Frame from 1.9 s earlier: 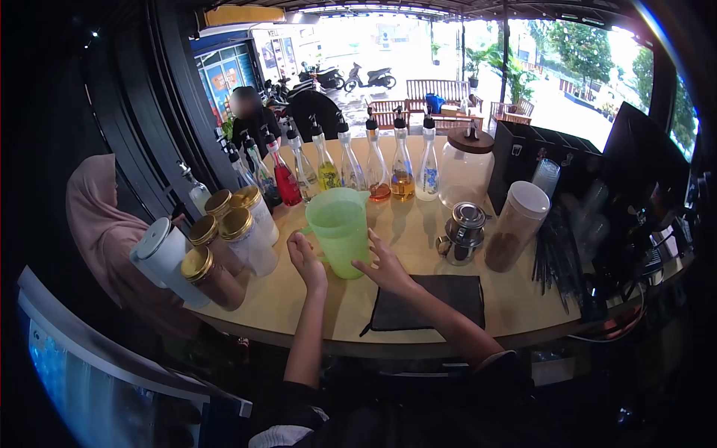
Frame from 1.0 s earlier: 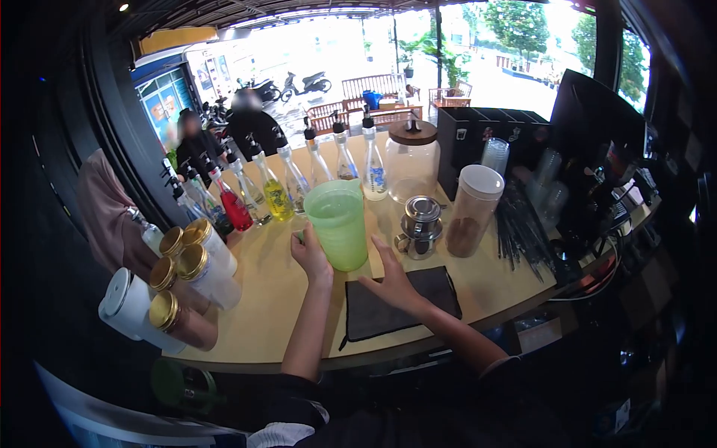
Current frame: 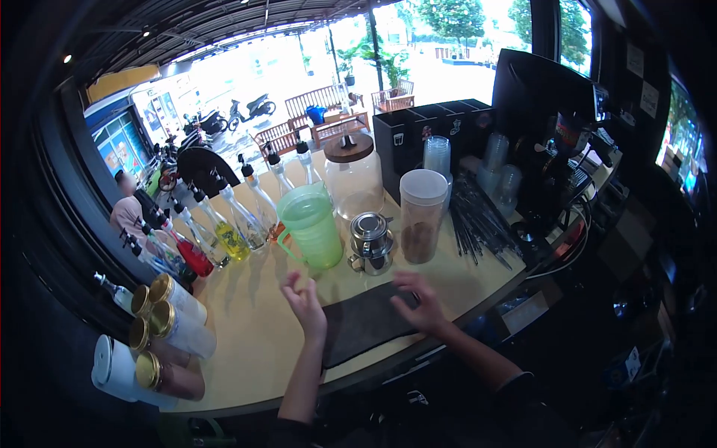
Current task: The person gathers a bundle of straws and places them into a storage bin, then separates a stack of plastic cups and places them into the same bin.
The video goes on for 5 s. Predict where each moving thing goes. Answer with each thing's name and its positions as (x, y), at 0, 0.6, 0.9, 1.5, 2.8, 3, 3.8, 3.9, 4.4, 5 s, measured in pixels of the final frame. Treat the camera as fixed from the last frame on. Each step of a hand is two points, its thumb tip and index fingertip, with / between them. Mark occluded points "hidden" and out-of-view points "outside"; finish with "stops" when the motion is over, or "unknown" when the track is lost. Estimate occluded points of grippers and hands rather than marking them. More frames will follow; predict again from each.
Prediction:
steel coffee dripper pot: (371, 242) (372, 241) (376, 239) (368, 223) (359, 215) stops
clear canister of brown powder: (421, 216) (410, 206) (390, 186) stops
dark grey folded cloth: (367, 321) (367, 321) (367, 321) (367, 321) (371, 286) stops
bundle of wrapped black straws: (479, 217) (479, 217) (479, 217) (479, 217) (479, 217) (479, 217) (480, 205) stops
left hand: (309, 277)/(293, 269) (351, 264)/(342, 259) (360, 261)/(358, 262) (358, 240)/(357, 241) (378, 298)/(357, 278) (379, 298)/(359, 277) (500, 241)/(496, 219) (494, 236)/(491, 214) (487, 238)/(483, 217) (491, 236)/(484, 218)
right hand: (394, 299)/(396, 274) (408, 237)/(422, 211) (388, 218)/(406, 196) (407, 237)/(412, 212) (395, 285)/(382, 265) (400, 282)/(390, 263) (503, 225)/(506, 200) (496, 224)/(501, 198) (486, 220)/(490, 193) (491, 219)/(493, 189)

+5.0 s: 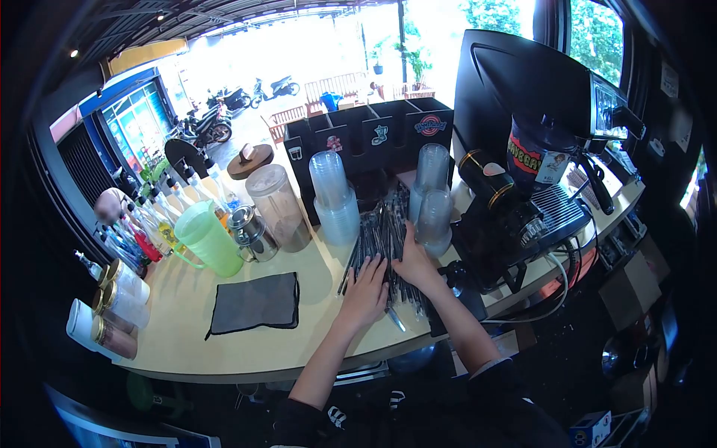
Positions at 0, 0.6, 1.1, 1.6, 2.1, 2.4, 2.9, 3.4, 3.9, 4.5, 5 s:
bundle of wrapped black straws: (389, 237) (400, 237) (408, 211) (345, 215) (211, 256) (213, 274) (219, 289) (215, 299) (204, 281) (203, 287) (214, 283)
left hand: (385, 284)/(384, 258) (393, 286)/(382, 256) (384, 280)/(372, 255) (316, 281)/(308, 258) (218, 260)/(208, 241) (216, 275)/(213, 276) (229, 293)/(223, 290) (230, 293)/(229, 283) (194, 275)/(207, 274) (190, 307)/(209, 277) (220, 304)/(229, 299)
right hand: (395, 261)/(412, 220) (395, 251)/(418, 211) (393, 226)/(396, 217) (317, 237)/(330, 238) (209, 294)/(206, 263) (211, 306)/(214, 284) (233, 328)/(226, 280) (192, 316)/(164, 274) (216, 319)/(229, 285) (210, 333)/(217, 333) (220, 332)/(225, 320)

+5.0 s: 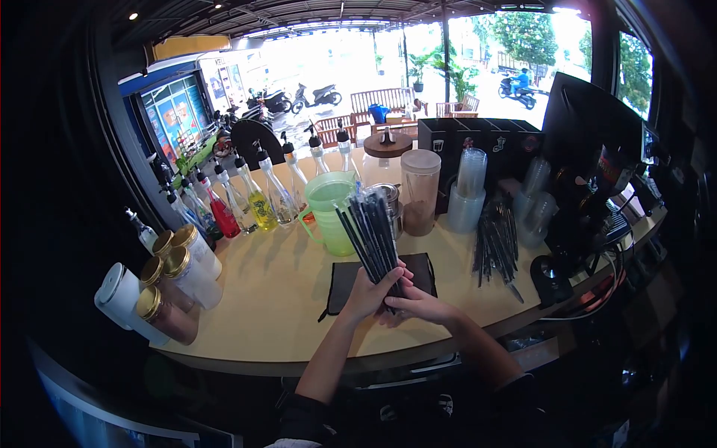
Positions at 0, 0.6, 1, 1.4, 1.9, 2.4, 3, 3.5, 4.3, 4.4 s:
bundle of wrapped black straws: (378, 249) (397, 252) (389, 249) (392, 248) (400, 247) (407, 244) (438, 218) (532, 128) (521, 98) (515, 100)
left hand: (400, 267)/(402, 264) (403, 271)/(404, 265) (394, 262)/(394, 254) (389, 258)/(394, 250) (410, 264)/(410, 249) (429, 273)/(424, 259) (451, 259)/(441, 242) (512, 167)/(494, 144) (508, 142)/(501, 122) (508, 143)/(501, 122)
right hand: (386, 300)/(380, 291) (397, 252)/(388, 255) (396, 244)/(386, 244) (401, 241)/(392, 238) (403, 242)/(394, 238) (408, 240)/(402, 226) (419, 216)/(426, 211) (520, 103)/(522, 105) (512, 93)/(515, 91) (508, 101)/(510, 98)

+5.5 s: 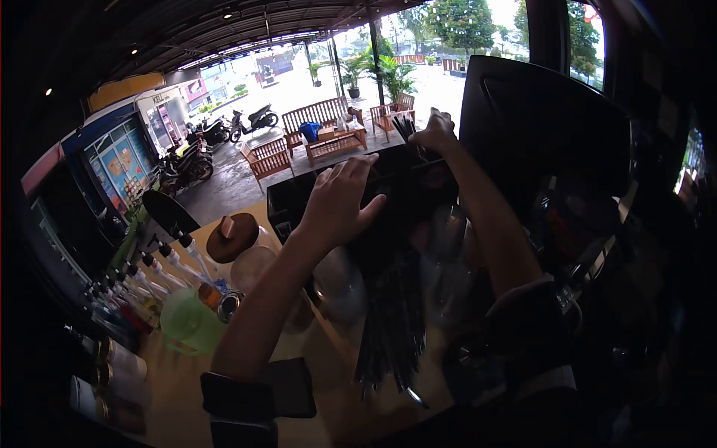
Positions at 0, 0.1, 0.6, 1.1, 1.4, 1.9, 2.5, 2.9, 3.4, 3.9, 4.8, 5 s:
bundle of wrapped black straws: (392, 332) (392, 332) (389, 337) (402, 306) (403, 303) (406, 304) (409, 306) (336, 322) (252, 355) (254, 361) (240, 360) (257, 361)
left hand: (383, 194)/(372, 152) (380, 207)/(372, 165) (321, 378)/(318, 357) (320, 402)/(320, 383) (319, 394)/(320, 376) (383, 402)/(386, 385) (372, 379)/(376, 362) (286, 382)/(277, 350) (246, 394)/(237, 376) (241, 408)/(247, 392) (236, 402)/(247, 395) (258, 403)/(264, 393)
right hand: (409, 137)/(434, 114) (412, 130)/(431, 101) (372, 346)/(398, 317) (365, 337)/(388, 309) (376, 329)/(393, 307) (385, 319)/(394, 302) (388, 318)/(387, 308) (297, 367)/(301, 354) (234, 395)/(230, 367) (250, 405)/(246, 386) (265, 434)/(262, 413) (243, 405)/(244, 386)

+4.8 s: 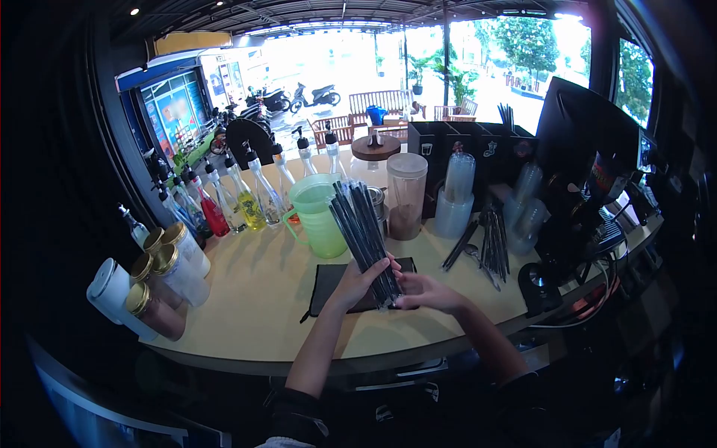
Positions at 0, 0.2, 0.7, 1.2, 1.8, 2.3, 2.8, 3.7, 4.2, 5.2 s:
bundle of wrapped black straws: (365, 243) (382, 246) (397, 251) (396, 248) (397, 249) (396, 250) (402, 250) (407, 250) (426, 240) (449, 226)
left hand: (385, 256)/(391, 256) (400, 265)/(401, 261) (402, 272)/(404, 263) (406, 272)/(404, 261) (398, 267)/(402, 261) (399, 271)/(402, 262) (400, 266)/(405, 258) (411, 271)/(413, 264) (439, 271)/(427, 253) (464, 250)/(455, 247)
right hand: (399, 296)/(390, 283) (399, 254)/(390, 247) (398, 253)/(384, 254) (403, 254)/(391, 250) (396, 258)/(392, 250) (391, 261)/(390, 252) (401, 257)/(398, 250) (404, 252)/(401, 249) (413, 236)/(417, 226) (441, 219)/(446, 186)

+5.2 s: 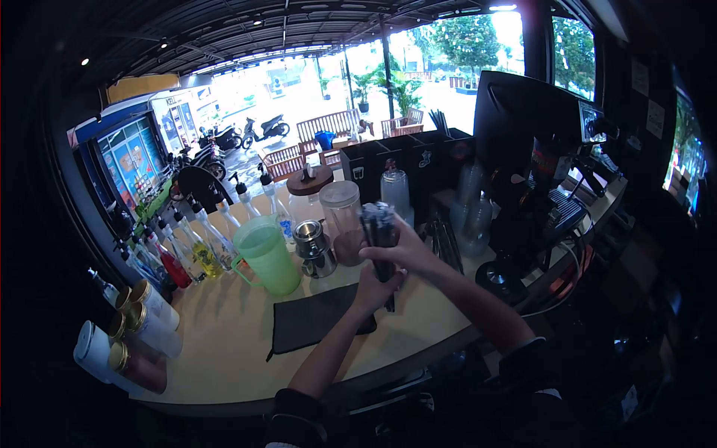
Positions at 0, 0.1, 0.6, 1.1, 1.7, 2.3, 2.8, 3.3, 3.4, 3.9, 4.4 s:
bundle of wrapped black straws: (382, 249) (393, 247) (458, 124) (459, 95) (449, 125) (442, 119) (443, 116) (440, 113) (438, 116) (441, 112) hidden
left hand: (404, 268)/(395, 266) (419, 270)/(406, 259) (445, 175)/(432, 155) (431, 153)/(423, 138) (427, 155)/(424, 140) (420, 159)/(424, 139) (424, 162)/(425, 139) (427, 164)/(426, 139) (427, 164)/(426, 139) (433, 153)/(424, 132) (440, 175)/(436, 157)
right hand: (366, 246)/(370, 210) (370, 238)/(374, 218) (443, 96)/(447, 98) (446, 74)/(453, 75) (441, 125)/(443, 122) (445, 121)/(444, 113) (432, 124)/(452, 102) (430, 114)/(438, 104) (429, 118)/(438, 109) (431, 113)/(453, 95) (428, 130)/(431, 110)

